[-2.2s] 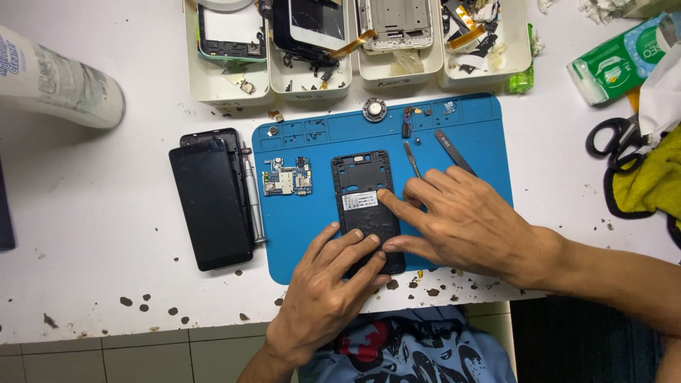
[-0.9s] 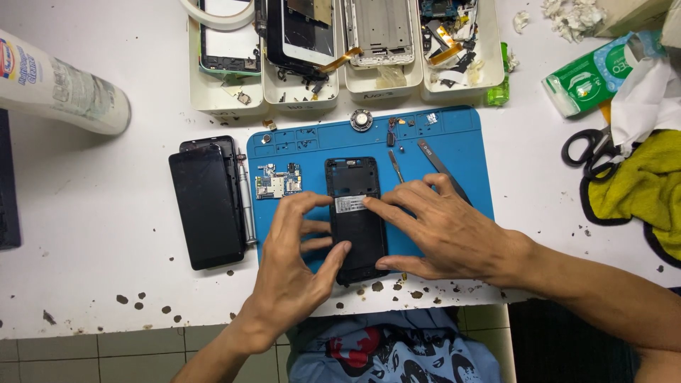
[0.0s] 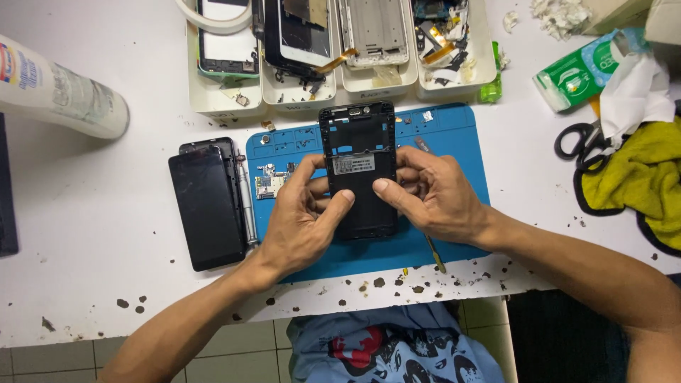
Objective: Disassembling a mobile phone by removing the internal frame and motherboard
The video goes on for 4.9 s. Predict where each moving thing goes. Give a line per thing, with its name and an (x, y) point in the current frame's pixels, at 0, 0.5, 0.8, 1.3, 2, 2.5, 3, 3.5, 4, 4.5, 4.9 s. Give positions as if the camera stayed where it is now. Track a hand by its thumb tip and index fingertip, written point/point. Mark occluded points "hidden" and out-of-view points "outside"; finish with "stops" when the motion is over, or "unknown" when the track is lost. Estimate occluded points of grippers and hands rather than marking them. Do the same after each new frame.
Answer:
black phone internal frame: (360, 173) (368, 192) (368, 195) (367, 203) (367, 210) (367, 206) (370, 210) (364, 199) (364, 180) stops
left hand: (346, 193)/(350, 166) (351, 206)/(354, 192) (358, 209)/(361, 195) (355, 201)/(360, 182) (362, 204)/(361, 195) (345, 199)/(355, 193) (357, 202)/(361, 198) (347, 191)/(353, 182) (349, 202)/(350, 173) (360, 215)/(352, 166) (358, 213)/(354, 171)
right hand: (382, 184)/(373, 173) (386, 188)/(388, 204) (388, 178)/(395, 207) (383, 192)/(379, 202) (371, 201)/(376, 211) (382, 188)/(368, 204) (374, 196)/(376, 210) (378, 189)/(366, 185) (379, 197)/(370, 169) (381, 195)/(376, 180) (387, 193)/(384, 194)

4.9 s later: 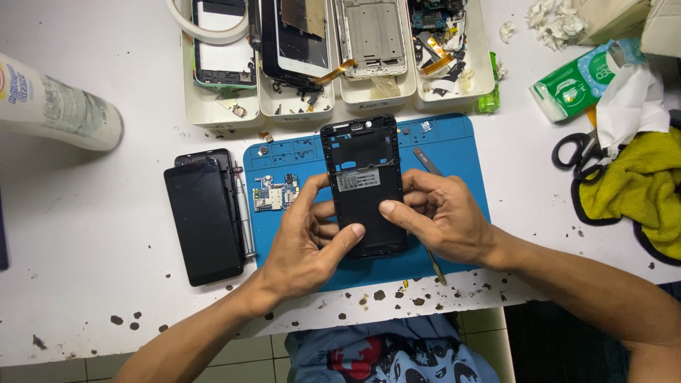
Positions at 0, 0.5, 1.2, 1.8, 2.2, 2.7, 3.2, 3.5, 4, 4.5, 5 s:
black phone internal frame: (365, 188) (365, 188) (365, 192) (364, 198) (364, 205) (367, 214) (367, 214) (368, 213) (375, 197) (366, 206) (362, 207)
left hand: (357, 227)/(353, 184) (352, 215)/(353, 192) (350, 215)/(351, 195) (351, 218)/(353, 195) (347, 210)/(350, 197) (351, 213)/(353, 208) (352, 214)/(356, 207) (347, 211)/(354, 205) (325, 179)/(324, 194) (332, 195)/(335, 169) (347, 211)/(333, 173)
right hand: (387, 206)/(384, 207) (379, 215)/(375, 213) (374, 213)/(369, 214) (376, 213)/(370, 207) (375, 210)/(365, 211) (381, 198)/(375, 212) (377, 196)/(366, 205) (388, 191)/(375, 207) (392, 174)/(373, 183) (381, 185)/(362, 190) (387, 192)/(368, 194)

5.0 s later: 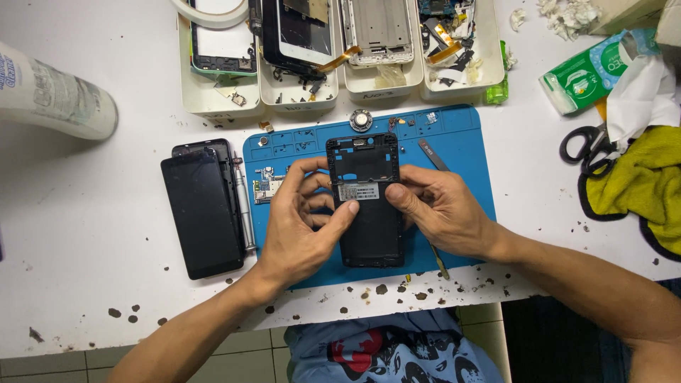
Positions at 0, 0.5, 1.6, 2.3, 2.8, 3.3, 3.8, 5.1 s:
black phone internal frame: (366, 201) (363, 202) (385, 184) (359, 229) (380, 223) (374, 208) (368, 232) (342, 221)
left hand: (351, 204)/(336, 165) (370, 224)/(335, 166) (313, 262)/(321, 258) (350, 306)/(335, 256) (385, 281)/(370, 276) (354, 302)/(340, 297) (353, 239)/(295, 174) (366, 257)/(359, 208)
right hand: (392, 185)/(372, 187) (388, 183)/(370, 184) (411, 163)/(387, 158) (378, 221)/(381, 213) (408, 225)/(372, 205) (400, 206)/(378, 203) (388, 226)/(371, 230) (386, 238)/(364, 199)

